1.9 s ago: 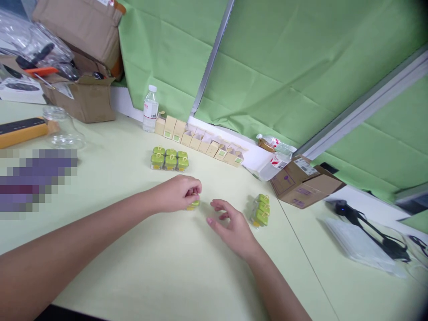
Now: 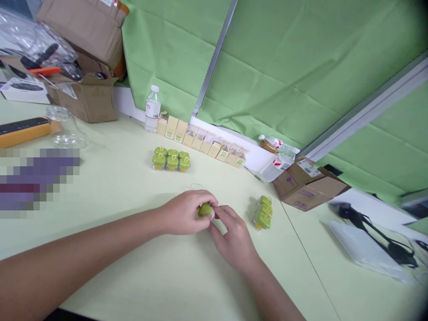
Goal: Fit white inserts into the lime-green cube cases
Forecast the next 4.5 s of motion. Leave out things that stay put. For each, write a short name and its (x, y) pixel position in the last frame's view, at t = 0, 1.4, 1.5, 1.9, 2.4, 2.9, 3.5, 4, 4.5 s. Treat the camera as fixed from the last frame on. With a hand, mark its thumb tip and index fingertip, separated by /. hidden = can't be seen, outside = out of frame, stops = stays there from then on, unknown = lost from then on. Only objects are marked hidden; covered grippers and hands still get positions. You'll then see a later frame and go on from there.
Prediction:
lime-green case lid: (205, 210) (205, 203) (203, 206) (199, 198) (201, 196) (203, 193) (209, 205) (220, 206) (218, 211)
white insert: hidden (221, 207) (224, 206) (219, 208) (217, 210) (210, 210) hidden hidden hidden
small cream hanging loop: hidden (195, 205) (194, 208) (191, 201) (192, 196) (193, 196) (201, 203) hidden hidden
left hand: (209, 216)/(218, 210) (210, 215)/(214, 203) (209, 216)/(211, 207) (204, 208)/(205, 198) (206, 205)/(207, 192) (207, 202)/(208, 188) (210, 217)/(220, 201) (215, 203)/(215, 202) (217, 202)/(211, 208)
right hand: (211, 222)/(205, 209) (220, 209)/(221, 205) (222, 208)/(226, 203) (216, 211)/(218, 203) (214, 214)/(218, 201) (212, 217)/(210, 203) (218, 213)/(212, 208) (221, 210)/(217, 206) (219, 215)/(217, 212)

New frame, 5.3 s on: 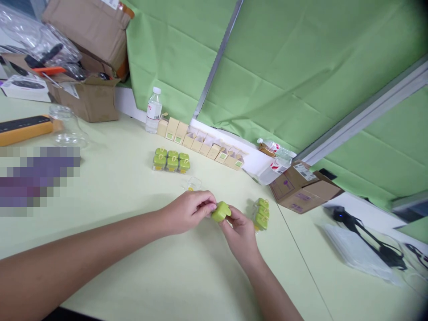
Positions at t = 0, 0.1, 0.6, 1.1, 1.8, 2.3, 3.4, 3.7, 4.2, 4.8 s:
lime-green case lid: (221, 211) (222, 211) (219, 215) (221, 213) (215, 211) (201, 195) (204, 202) (204, 202) (205, 204) (209, 214)
small cream hanging loop: (215, 206) (213, 204) hidden hidden (223, 211) (222, 208) (223, 211) (223, 211) (221, 211) (214, 213)
left hand: (215, 206)/(214, 212) (213, 207)/(217, 211) (211, 211)/(214, 216) (216, 209)/(218, 213) (212, 218)/(224, 203) (198, 204)/(210, 189) (200, 210)/(214, 195) (200, 210)/(214, 195) (201, 211)/(215, 197) (204, 217)/(219, 210)
right hand: (216, 216)/(213, 207) (217, 216)/(213, 208) (219, 216)/(216, 209) (220, 213)/(217, 209) (227, 211)/(226, 217) (223, 211)/(226, 210) (222, 212)/(222, 210) (219, 212)/(222, 209) (220, 214)/(217, 209) (218, 219)/(212, 214)

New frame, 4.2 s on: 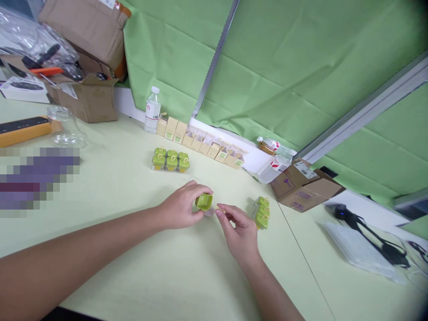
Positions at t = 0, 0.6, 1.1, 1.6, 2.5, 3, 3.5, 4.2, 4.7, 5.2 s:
lime-green case lid: (204, 202) (208, 213) (208, 217) (207, 220) (207, 217) (214, 221) (217, 219) (216, 220) (219, 216) (203, 207)
left hand: (200, 210)/(214, 195) (203, 216)/(218, 209) (205, 219)/(218, 215) (203, 217)/(216, 212) (204, 216)/(217, 210) (208, 221)/(223, 215) (205, 221)/(219, 213) (206, 213)/(209, 215) (212, 230)/(226, 194) (210, 212)/(216, 198)
right hand: (219, 213)/(216, 207) (217, 217)/(211, 213) (217, 218)/(213, 229) (216, 221)/(208, 225) (215, 218)/(209, 215) (212, 217)/(214, 213) (216, 216)/(218, 217) (216, 218)/(216, 214) (219, 211)/(220, 212) (216, 215)/(216, 199)

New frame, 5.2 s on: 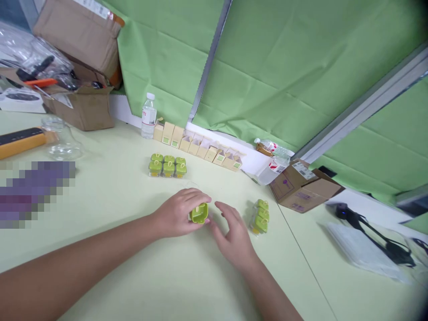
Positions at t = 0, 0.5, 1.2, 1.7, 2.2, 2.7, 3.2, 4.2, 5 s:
lime-green case lid: (199, 214) (195, 209) (196, 216) (195, 223) (195, 223) (193, 227) stops
white insert: (210, 216) (215, 214) (206, 216) (202, 222) (200, 223) (198, 226) stops
left hand: (207, 218)/(213, 204) (202, 214)/(206, 203) (199, 219)/(201, 211) (198, 230)/(197, 223) (198, 230)/(199, 225) (198, 234)/(198, 227) (198, 234)/(197, 229) (206, 236)/(207, 225) (201, 234)/(206, 226)
right hand: (214, 221)/(213, 205) (214, 218)/(219, 210) (207, 224)/(208, 212) (203, 229)/(200, 214) (202, 230)/(200, 218) (200, 234)/(196, 221) (199, 234)/(199, 223) (204, 222)/(204, 220) (204, 224)/(204, 222)

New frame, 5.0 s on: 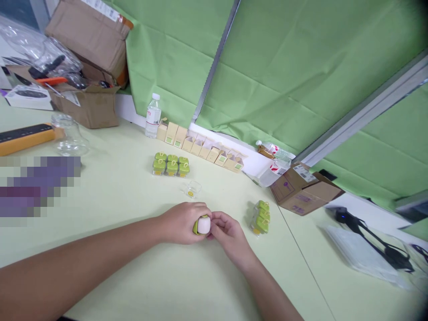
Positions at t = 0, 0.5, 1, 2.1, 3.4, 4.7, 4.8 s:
lime-green case lid: (197, 226) (197, 222) (197, 226) (198, 224) (201, 224) (229, 212) (229, 212)
white insert: (204, 225) (203, 221) (203, 225) (204, 223) (206, 222) (223, 212) (223, 212)
left hand: (204, 233)/(209, 224) (205, 228)/(207, 221) (203, 233)/(208, 225) (208, 235)/(214, 222) (210, 231)/(219, 217) (192, 194)/(201, 182) (191, 191)/(198, 180)
right hand: (207, 223)/(207, 221) (212, 219)/(206, 217) (206, 224)/(205, 222) (213, 224)/(205, 217) (212, 223)/(209, 215) (231, 208)/(227, 208) (231, 208)/(227, 208)

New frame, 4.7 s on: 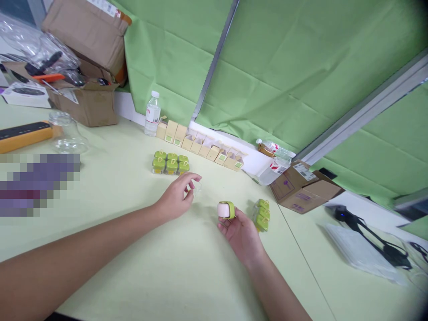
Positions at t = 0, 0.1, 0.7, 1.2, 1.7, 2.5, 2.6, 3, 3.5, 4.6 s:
lime-green case lid: (229, 210) (229, 211) (229, 210) (228, 211) (215, 214) (209, 219) (209, 218) (208, 219) (219, 212) (263, 221)
clear cube case base: (194, 189) (194, 189) (194, 189) (193, 190) (206, 216) (203, 222) (204, 223) (206, 227) (217, 221) (256, 234)
white insert: (223, 210) (223, 211) (222, 210) (221, 211) (209, 216) hidden hidden hidden hidden hidden
small cream hanging loop: hidden hidden hidden hidden (225, 209) (215, 214) (215, 214) (214, 215) (228, 211) (265, 225)
left hand: (192, 192)/(201, 181) (191, 189)/(198, 178) (192, 187)/(195, 179) (195, 197)/(197, 175) (207, 229)/(216, 206) (206, 228)/(215, 211) (204, 225)/(216, 211) (205, 214)/(210, 210) (202, 210)/(207, 207) (200, 210)/(205, 207)
right hand: (232, 206)/(227, 206) (231, 206)/(227, 206) (231, 206)/(227, 206) (231, 206)/(227, 208) (225, 212)/(221, 207) (215, 217)/(209, 213) (214, 217)/(209, 213) (214, 216)/(209, 214) (225, 211)/(222, 209) (267, 227)/(264, 228)

